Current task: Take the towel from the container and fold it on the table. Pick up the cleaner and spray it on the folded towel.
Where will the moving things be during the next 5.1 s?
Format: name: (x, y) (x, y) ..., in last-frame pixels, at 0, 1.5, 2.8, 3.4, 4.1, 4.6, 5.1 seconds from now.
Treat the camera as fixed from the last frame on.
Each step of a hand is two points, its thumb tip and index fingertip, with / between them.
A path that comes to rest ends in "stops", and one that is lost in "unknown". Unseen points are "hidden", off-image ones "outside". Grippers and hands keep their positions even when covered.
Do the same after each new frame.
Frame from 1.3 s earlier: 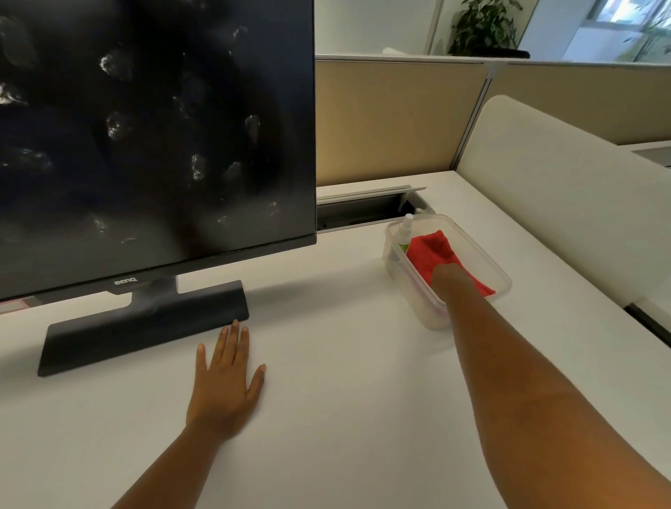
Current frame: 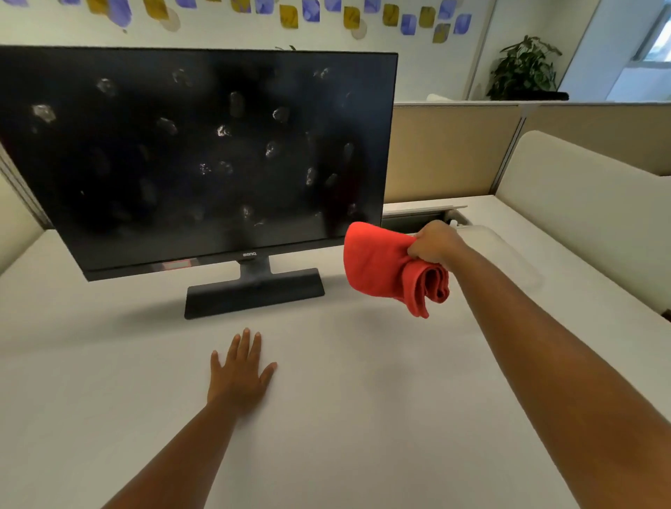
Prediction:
red towel: (393, 268) (304, 309) (303, 347) (310, 372) (310, 361) (310, 363) (297, 368)
left hand: (272, 362)/(253, 330) (246, 303)/(239, 291) (238, 380)/(258, 374) (257, 328)/(254, 324) (270, 294)/(260, 281) (305, 321)/(289, 293) (305, 322)/(289, 293)
right hand: (407, 252)/(411, 256) (331, 298)/(334, 292) (343, 376)/(334, 367) (325, 332)/(326, 313) (325, 303)/(334, 287) (357, 266)/(360, 264) (444, 227)/(465, 226)

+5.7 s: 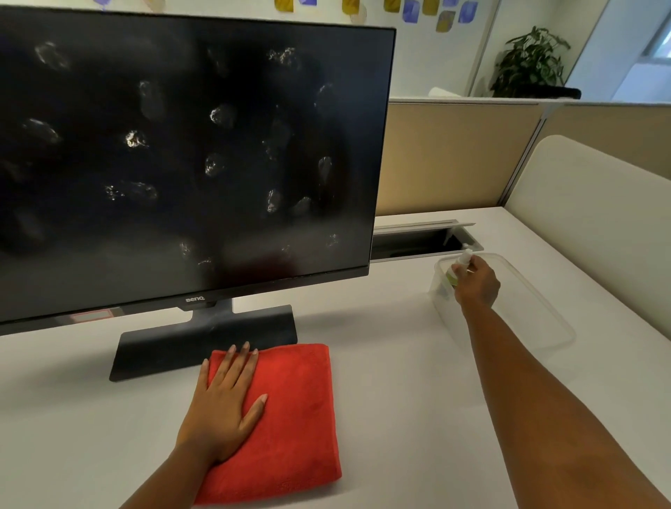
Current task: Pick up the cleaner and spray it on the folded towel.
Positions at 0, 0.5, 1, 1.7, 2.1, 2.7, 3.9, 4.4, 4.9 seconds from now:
small white spray bottle with green label: (457, 272) (424, 274) (297, 389) (251, 406) (268, 411) (271, 407) (257, 396) (244, 428) (240, 462)
left hand: (266, 388)/(252, 354) (258, 394)/(240, 381) (240, 430)/(236, 372) (255, 435)/(268, 439) (253, 459)/(257, 455) (209, 458)/(211, 445) (168, 499)/(160, 420) outside/(158, 421) outside/(156, 434)
right hand: (460, 260)/(470, 259) (433, 255)/(428, 235) (300, 347)/(270, 328) (244, 374)/(236, 341) (255, 375)/(263, 351) (242, 395)/(254, 342) (259, 393)/(242, 358) (237, 433)/(223, 391) (236, 468)/(214, 428)

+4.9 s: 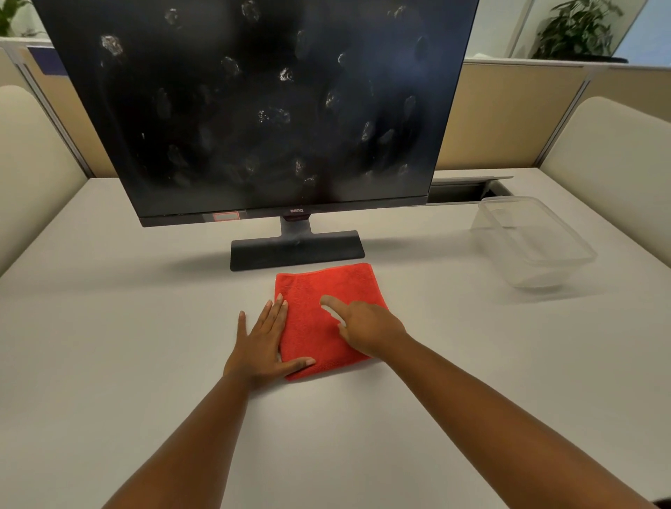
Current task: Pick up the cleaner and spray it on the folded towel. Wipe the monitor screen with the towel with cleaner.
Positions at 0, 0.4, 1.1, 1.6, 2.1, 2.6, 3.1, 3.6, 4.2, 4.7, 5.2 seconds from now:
red towel: (327, 320) (327, 320) (327, 320) (327, 320) (327, 320) (327, 320) (327, 320) (327, 320) (332, 324) (324, 289) (268, 148)
small white spray bottle with green label: (340, 317) (377, 316) (380, 294) (345, 295) (383, 260) (415, 244) (418, 250) stops
left hand: (312, 359)/(279, 296) (313, 360)/(280, 297) (313, 358)/(280, 297) (313, 358)/(281, 296) (304, 344)/(277, 296) (306, 341)/(280, 295) (307, 341)/(283, 295) (307, 341)/(282, 295) (307, 344)/(281, 294) (266, 316)/(254, 283) (116, 145)/(84, 97)
right hand: (340, 316)/(321, 293) (378, 318)/(359, 297) (383, 294)/(369, 270) (345, 295)/(333, 269) (368, 260)/(380, 219) (403, 243)/(415, 226) (406, 248)/(418, 231) (399, 264)/(429, 240) (343, 297)/(360, 297) (317, 257)/(328, 260) (228, 134)/(262, 113)

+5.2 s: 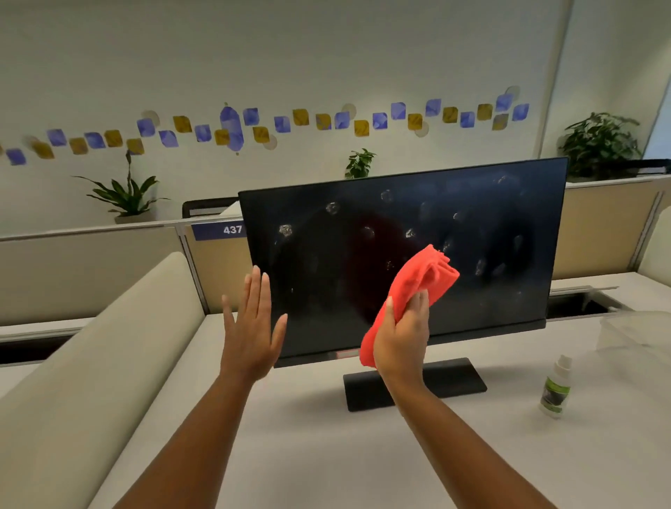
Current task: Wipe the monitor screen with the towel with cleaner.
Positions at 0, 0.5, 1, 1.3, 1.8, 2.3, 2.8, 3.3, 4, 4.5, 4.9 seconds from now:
red towel: (411, 297) (369, 247) (365, 238) (326, 221) (319, 292) (320, 323) (319, 226) (324, 327) (326, 229) (428, 217) (354, 229)
left hand: (285, 305)/(263, 270) (266, 223)/(246, 183) (257, 212)/(253, 184) (245, 199)/(253, 183) (251, 202)/(256, 186) (246, 197)/(253, 187) (249, 197)/(253, 186) (248, 199)/(253, 189) (253, 195)/(257, 179) (270, 206)/(257, 177) (272, 207)/(254, 179)
right hand: (386, 292)/(408, 271) (303, 239)/(346, 211) (314, 241)/(333, 204) (273, 230)/(285, 191) (281, 327)/(274, 290) (293, 349)/(275, 320) (268, 245)/(270, 207) (285, 364)/(284, 317) (287, 232)/(288, 195) (386, 200)/(418, 170) (302, 242)/(316, 196)

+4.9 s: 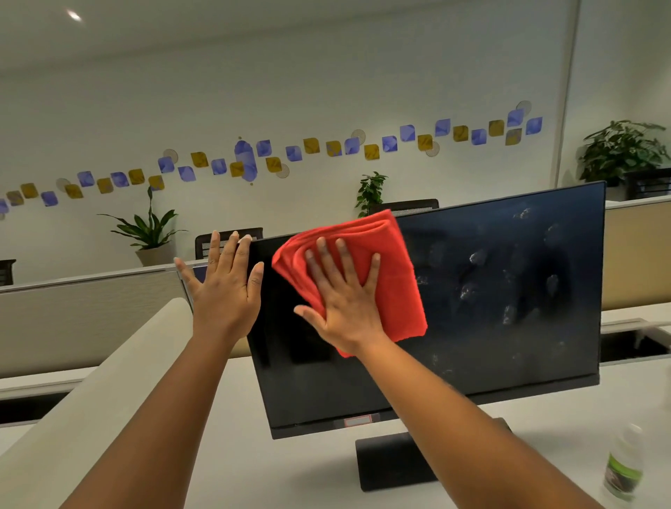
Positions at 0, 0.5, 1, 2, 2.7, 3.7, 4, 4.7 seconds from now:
red towel: (358, 279) (445, 268) (481, 255) (581, 262) (502, 325) (551, 304) (516, 290) (494, 294)
left hand: (260, 262)/(242, 230) (278, 256)/(247, 227) (392, 237)/(373, 201) (400, 234)/(377, 208) (395, 244)/(373, 203) (400, 250)/(373, 207) (397, 249)/(373, 206) (300, 264)/(272, 227)
right hand: (298, 297)/(312, 245) (404, 263)/(419, 219) (428, 257)/(442, 211) (541, 237)/(580, 211) (455, 323)/(474, 280) (498, 287)/(529, 250) (458, 273)/(496, 236) (434, 270)/(470, 242)

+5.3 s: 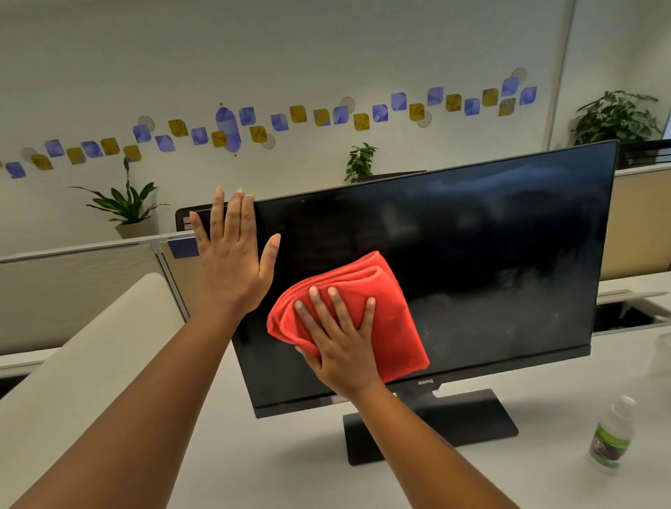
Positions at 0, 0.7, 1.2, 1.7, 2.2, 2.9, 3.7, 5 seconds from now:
red towel: (354, 319) (327, 313) (316, 380) (430, 386) (429, 351) (468, 340) (457, 356) (421, 337)
left hand: (275, 233)/(244, 192) (272, 232)/(244, 190) (274, 235)/(245, 191) (275, 234)/(246, 190) (344, 227)/(319, 177) (403, 215)/(378, 169) (405, 214)/(378, 167) (403, 213)/(375, 171)
right hand: (302, 342)/(305, 299) (277, 335)/(269, 293) (310, 415)/(273, 395) (414, 431)/(375, 402) (395, 370)/(380, 337) (427, 338)/(432, 304) (422, 371)/(409, 338) (385, 362)/(368, 324)

